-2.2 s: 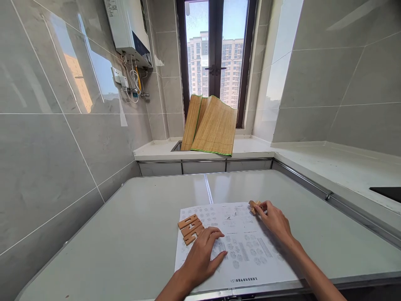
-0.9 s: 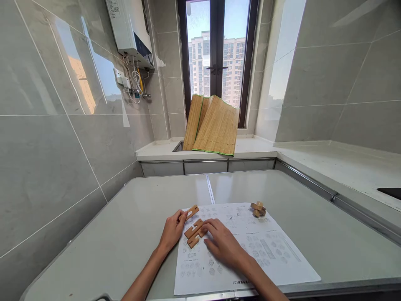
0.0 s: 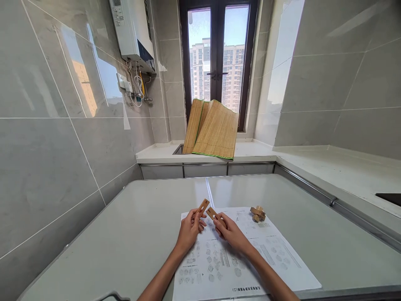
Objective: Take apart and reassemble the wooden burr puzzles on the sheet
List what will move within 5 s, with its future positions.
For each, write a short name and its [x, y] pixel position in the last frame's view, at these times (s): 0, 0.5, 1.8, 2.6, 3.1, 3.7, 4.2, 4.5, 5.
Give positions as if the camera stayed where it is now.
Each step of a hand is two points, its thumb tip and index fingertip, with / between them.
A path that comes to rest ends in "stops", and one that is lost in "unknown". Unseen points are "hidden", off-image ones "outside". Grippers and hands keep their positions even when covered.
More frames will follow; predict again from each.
flat wooden puzzle piece with closed slot: [202, 207] [208, 208] [209, 208] [216, 216] [216, 217] [217, 217] [220, 214] stops
flat notched wooden puzzle piece: [214, 215] [213, 215] [214, 217] [211, 212] [211, 212] [212, 211] [218, 208] stops
flat notched wooden puzzle piece: [192, 234] [192, 234] [192, 234] [192, 234] [192, 234] [192, 234] [195, 230] [195, 228] [195, 215]
left hand: [201, 213]/[205, 213] [206, 218]/[209, 210] [204, 221]/[208, 207] [209, 226]/[216, 214] [210, 225]/[215, 218] [210, 226]/[214, 220] [198, 229]/[191, 228] [198, 231]/[189, 238] [194, 216]/[195, 226]
right hand: [215, 219]/[216, 225] [216, 219]/[216, 226] [217, 221]/[215, 228] [216, 221]/[215, 227] [216, 222]/[213, 227] [215, 223]/[212, 228] [220, 217]/[215, 222] [220, 218]/[216, 222] [222, 215]/[218, 221]

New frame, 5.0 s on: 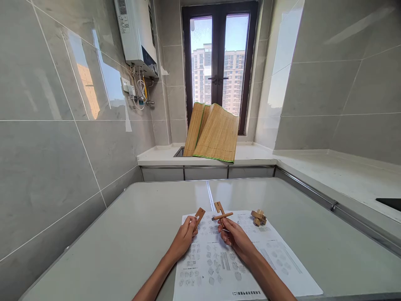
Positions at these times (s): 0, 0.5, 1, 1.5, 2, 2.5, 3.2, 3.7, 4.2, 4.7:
flat wooden puzzle piece with closed slot: [222, 216] [222, 216] [220, 219] [222, 218] [221, 222] [223, 222] [223, 232] [223, 235] stops
flat notched wooden puzzle piece: [221, 210] [220, 211] [217, 213] [216, 213] [213, 216] [215, 217] [216, 224] [215, 226] stops
flat notched wooden puzzle piece: [199, 217] [200, 224] [198, 219] [210, 223] [211, 225] [213, 229] [215, 235] [215, 238] stops
left hand: [196, 219]/[197, 228] [197, 218]/[199, 225] [202, 223]/[205, 222] [205, 225]/[208, 230] [204, 225]/[207, 227] [206, 227]/[208, 230] [208, 229]/[211, 238] [209, 233]/[212, 243] [208, 235]/[207, 244] [207, 236]/[207, 243]
right hand: [224, 218]/[219, 223] [223, 218]/[220, 225] [222, 220]/[219, 228] [221, 223]/[219, 229] [219, 229]/[219, 235] [220, 232]/[217, 236] [219, 243]/[218, 251] [218, 247]/[216, 259] [220, 245]/[218, 261] [220, 247]/[218, 262]

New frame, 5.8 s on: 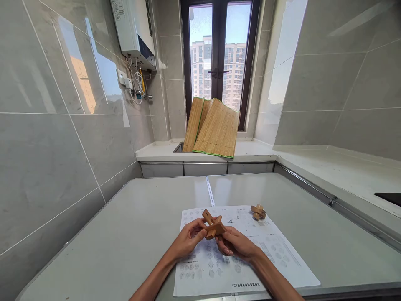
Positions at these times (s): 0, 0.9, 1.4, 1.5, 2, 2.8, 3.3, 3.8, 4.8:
flat wooden puzzle piece with closed slot: [217, 221] [214, 221] [215, 221] [215, 221] [214, 224] [210, 221] [210, 221] [210, 228] [208, 232]
flat notched wooden puzzle piece: [209, 218] [208, 216] [209, 217] [208, 217] [209, 217] [211, 222] [211, 222] [211, 231] [211, 231]
flat notched wooden puzzle piece: [214, 231] [214, 225] [215, 227] [215, 227] [216, 224] [213, 218] [211, 221] [210, 227] [208, 228]
left hand: [207, 231]/[206, 235] [207, 228]/[207, 233] [208, 231]/[208, 220] [209, 232]/[208, 222] [208, 226]/[208, 231] [205, 221]/[206, 225] [198, 216]/[201, 218] [203, 220]/[208, 221] [205, 227]/[208, 228]

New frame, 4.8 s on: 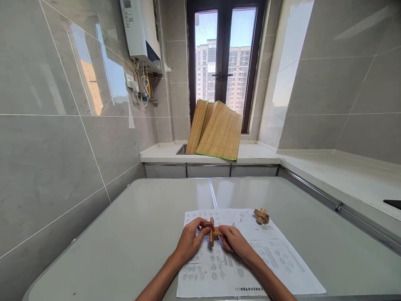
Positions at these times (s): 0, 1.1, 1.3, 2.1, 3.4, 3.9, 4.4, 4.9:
flat wooden puzzle piece with closed slot: [212, 233] [210, 233] [210, 237] [210, 237] [210, 238] [210, 238] [209, 237] [235, 210]
flat notched wooden puzzle piece: [214, 232] [209, 233] [209, 233] [209, 234] [209, 234] [209, 235] [209, 234] [235, 210]
flat notched wooden puzzle piece: [211, 229] [210, 227] [209, 228] [210, 228] [209, 228] [209, 228] [209, 227] [235, 210]
left hand: [209, 228]/[212, 229] [213, 236]/[211, 222] [216, 248]/[209, 219] [216, 247]/[209, 215] [216, 248]/[210, 216] [216, 248]/[210, 216] [216, 248]/[209, 215] [212, 237]/[206, 215]
right hand: [219, 225]/[224, 240] [217, 226]/[218, 232] [218, 226]/[218, 232] [217, 227]/[219, 233] [217, 227]/[220, 233] [217, 228]/[219, 233] [218, 226]/[219, 231] [239, 212]/[240, 214]

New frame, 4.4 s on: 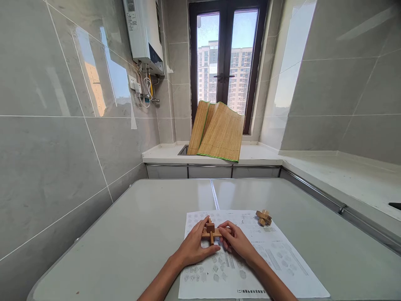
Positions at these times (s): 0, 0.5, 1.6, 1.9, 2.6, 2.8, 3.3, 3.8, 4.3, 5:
flat wooden puzzle piece with closed slot: [211, 238] [236, 211] [249, 207] stops
flat notched wooden puzzle piece: [211, 235] [236, 211] [249, 207] stops
flat notched wooden puzzle piece: [211, 228] [236, 211] [249, 207] stops
chunky notched wooden puzzle block: [264, 218] [264, 218] [264, 218] [263, 216] [241, 234] [236, 232] [235, 237] [232, 235] [232, 233] [239, 237]
left hand: [218, 249]/[210, 216] [213, 238]/[208, 216] [205, 242]/[203, 244] [196, 250]/[193, 260] [239, 244]/[236, 227] [243, 245]/[240, 228] [241, 255]/[236, 226] [238, 252]/[234, 225] [238, 249]/[233, 220] [215, 218]/[209, 207]
right hand: [220, 227]/[220, 232] [241, 213]/[242, 215] [251, 228]/[249, 229] [269, 215]/[272, 215] [250, 236]/[246, 238] [247, 239]/[243, 243] [237, 251]/[239, 250] [236, 250]/[233, 248] [248, 235]/[233, 231] [239, 246]/[237, 230]

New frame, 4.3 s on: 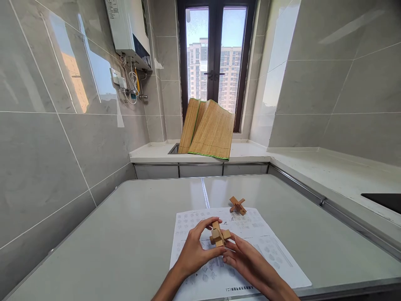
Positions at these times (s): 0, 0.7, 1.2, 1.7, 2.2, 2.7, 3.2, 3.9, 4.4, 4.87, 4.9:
flat wooden puzzle piece with closed slot: [237, 206] [237, 206] [237, 206] [237, 206] [237, 206] [237, 206] [237, 206] [237, 206] [236, 207] [228, 210] [227, 210]
flat notched wooden puzzle piece: [237, 206] [237, 206] [237, 206] [237, 206] [237, 206] [237, 206] [237, 206] [237, 206] [236, 207] [228, 210] [227, 210]
chunky notched wooden puzzle block: [219, 236] [228, 238] [211, 242] [206, 241] [204, 242] [203, 239] [189, 225] [178, 219] stops
chunky notched wooden puzzle block: hidden [201, 241] [201, 241] [201, 241] [200, 240] [199, 238] [185, 226] [174, 221] [173, 221] stops
chunky notched wooden puzzle block: hidden [197, 215] [191, 235] [193, 239] [194, 240] [193, 239] [180, 227] [169, 222] stops
left hand: [226, 251]/[221, 221] [203, 219]/[198, 208] [193, 248]/[196, 226] [196, 256]/[197, 228] [204, 259]/[202, 228] [206, 256]/[204, 227] [191, 236]/[187, 216] [180, 226]/[175, 212] [180, 226]/[175, 212] [181, 224]/[178, 212] [181, 224]/[179, 213]
right hand: [235, 236]/[221, 233] [228, 246]/[226, 230] [215, 252]/[212, 232] [208, 252]/[206, 229] [230, 261]/[227, 244] [233, 257]/[231, 252] [232, 259]/[230, 254] [233, 255]/[230, 255] [240, 215]/[240, 213] [233, 207]/[233, 208] [233, 207]/[232, 207]

